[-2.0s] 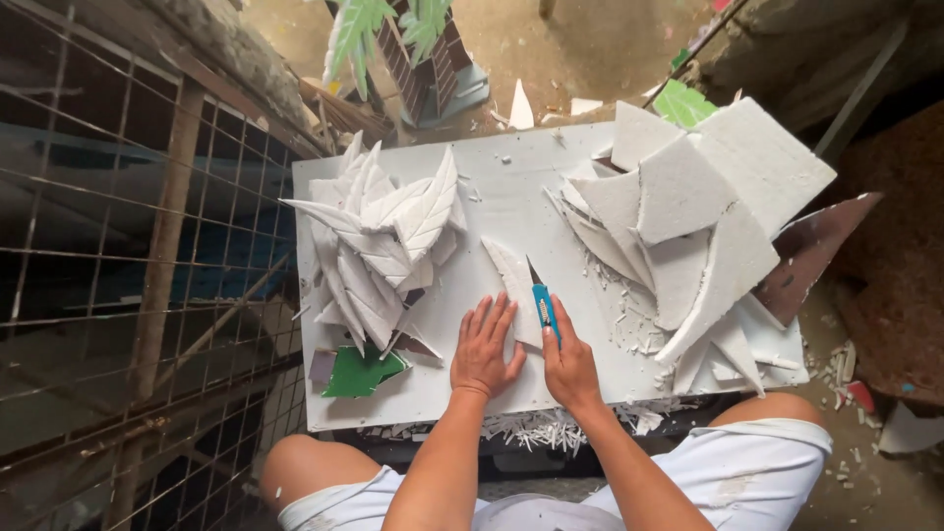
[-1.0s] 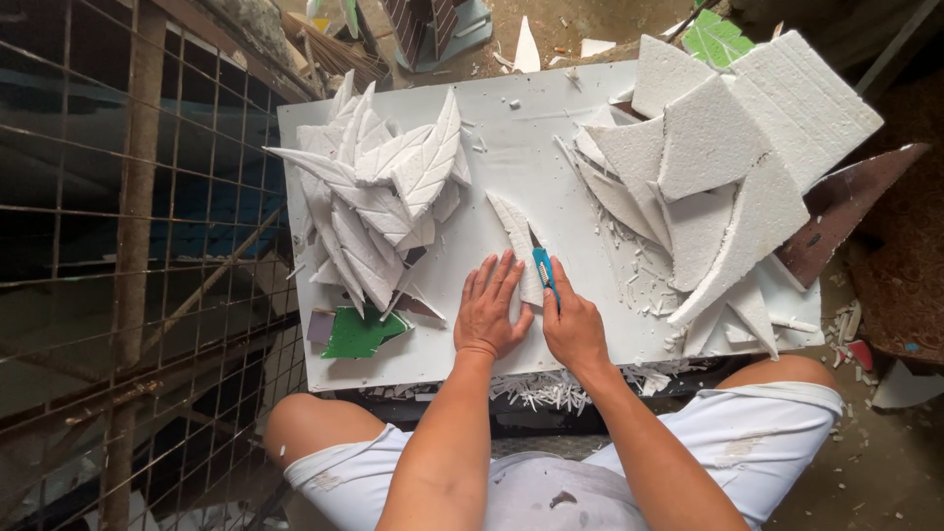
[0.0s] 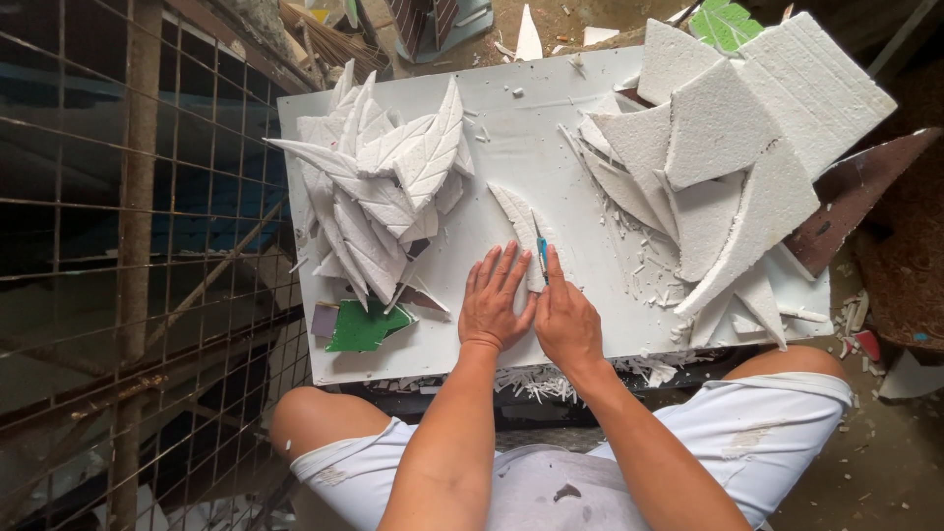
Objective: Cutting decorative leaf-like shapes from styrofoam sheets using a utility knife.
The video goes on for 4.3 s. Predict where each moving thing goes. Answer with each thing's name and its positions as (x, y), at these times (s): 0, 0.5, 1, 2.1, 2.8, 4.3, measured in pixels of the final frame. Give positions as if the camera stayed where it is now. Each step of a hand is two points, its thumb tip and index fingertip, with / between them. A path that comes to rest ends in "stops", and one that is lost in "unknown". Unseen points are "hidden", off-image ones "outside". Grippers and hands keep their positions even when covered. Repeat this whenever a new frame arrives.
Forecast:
blue utility knife: (543, 252) (541, 252) (551, 278) (551, 266) stops
right hand: (550, 293)/(548, 247) (548, 291)/(546, 247) (562, 321)/(558, 275) (556, 291)/(559, 259) (558, 289)/(558, 258) (556, 283)/(557, 253)

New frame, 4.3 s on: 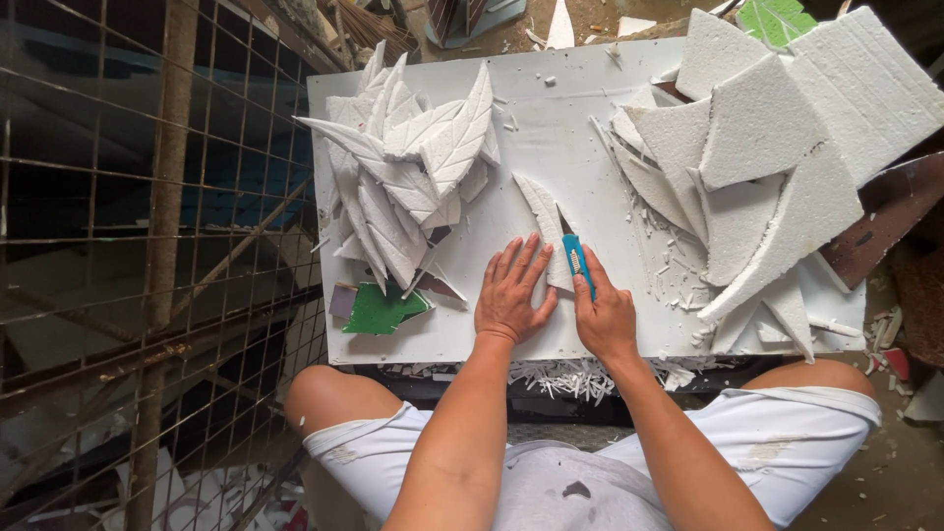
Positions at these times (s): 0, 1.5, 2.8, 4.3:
blue utility knife: (575, 255) (604, 253) (635, 332) (584, 281)
right hand: (578, 279)/(581, 248) (589, 280)/(601, 259) (628, 356)/(635, 360) (586, 313)/(591, 270)

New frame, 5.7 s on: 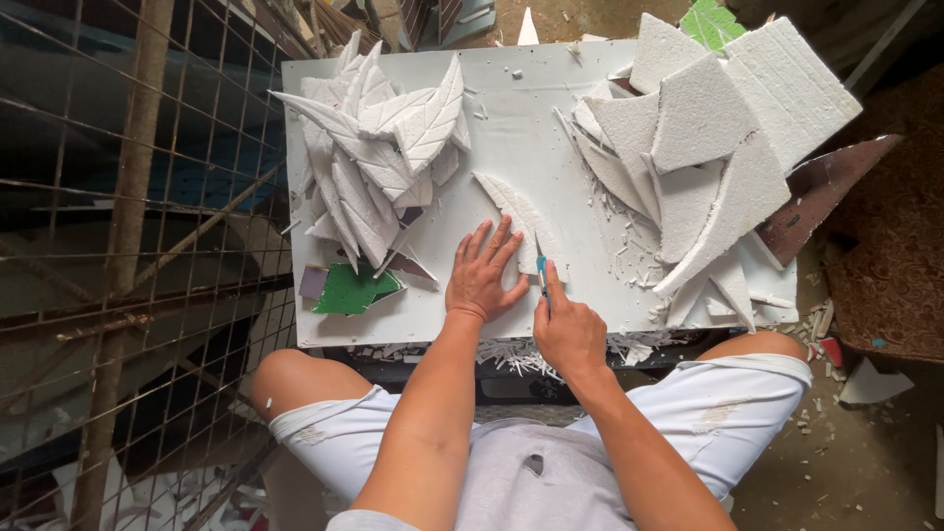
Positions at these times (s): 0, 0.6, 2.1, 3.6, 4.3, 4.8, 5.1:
blue utility knife: (543, 273) (553, 256) (575, 231) (539, 251) (546, 276) (544, 251) (544, 251)
left hand: (523, 276)/(523, 234) (521, 278)/(519, 235) (543, 291)/(540, 249) (516, 268)/(518, 232) stops
right hand: (545, 302)/(548, 265) (549, 284)/(559, 252) (573, 252)/(568, 242) (534, 273)/(542, 237) (543, 301)/(549, 263) (544, 272)/(550, 238) (542, 272)/(548, 238)

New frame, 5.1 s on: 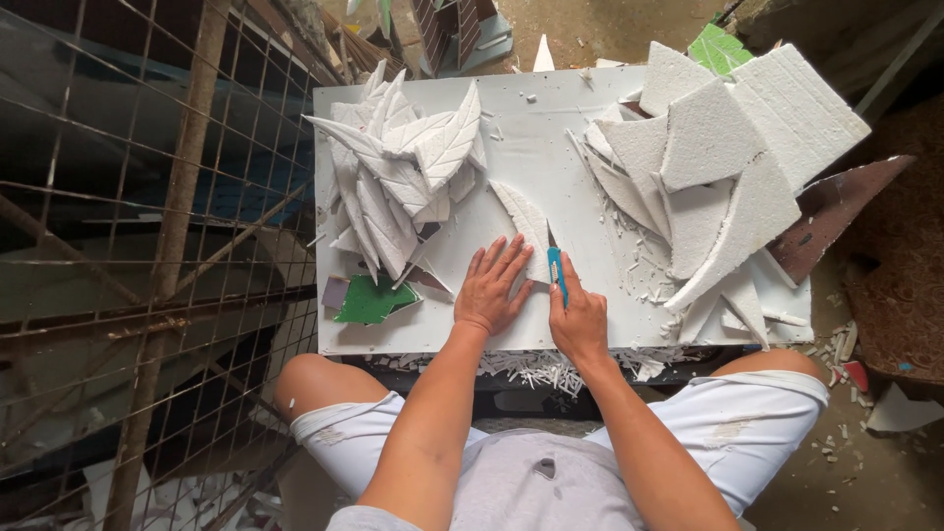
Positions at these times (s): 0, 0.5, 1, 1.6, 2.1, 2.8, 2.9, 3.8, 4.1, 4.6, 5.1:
blue utility knife: (556, 265) (557, 266) (556, 265) (556, 277) (558, 294) (557, 265) (558, 265) (556, 267) (553, 265) (562, 296) (557, 272)
right hand: (554, 286)/(560, 253) (555, 286)/(561, 252) (557, 285)/(559, 253) (556, 298)/(556, 264) (561, 315)/(558, 281) (558, 285)/(560, 252) (559, 284)/(560, 253) (557, 295)/(556, 254) (554, 293)/(554, 251) (564, 323)/(562, 285) (556, 291)/(561, 259)

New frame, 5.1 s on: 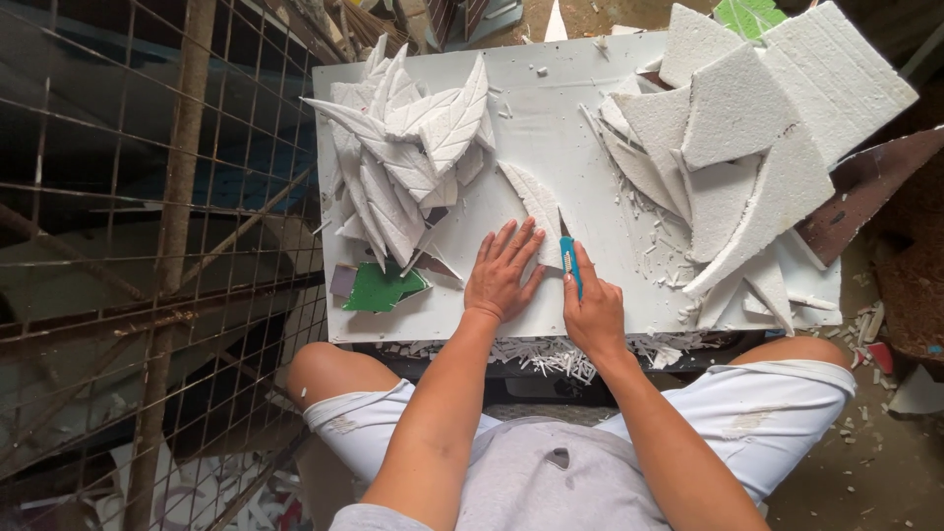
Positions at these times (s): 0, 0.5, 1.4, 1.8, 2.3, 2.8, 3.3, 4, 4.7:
blue utility knife: (569, 257) (567, 259) (568, 258) (570, 265) (579, 265) (569, 256) (578, 245) (569, 270) (596, 233)
right hand: (568, 277)/(573, 243) (564, 279)/(570, 246) (568, 279)/(572, 246) (569, 285)/(574, 252) (577, 290)/(585, 254) (568, 277)/(576, 243) (577, 270)/(587, 235) (570, 291)/(574, 259) (588, 251)/(586, 241)

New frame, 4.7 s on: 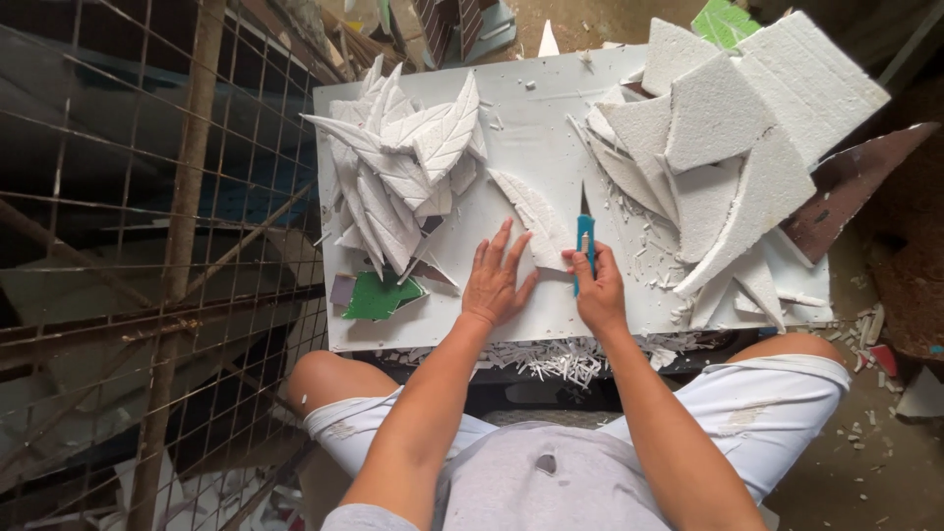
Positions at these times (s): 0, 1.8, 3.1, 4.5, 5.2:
blue utility knife: (586, 236) (595, 268) (590, 221) (573, 264) (567, 265)
right hand: (578, 253)/(576, 244) (585, 278)/(598, 278) (567, 253)/(581, 251) (579, 289)/(579, 253) (569, 290)/(571, 255)

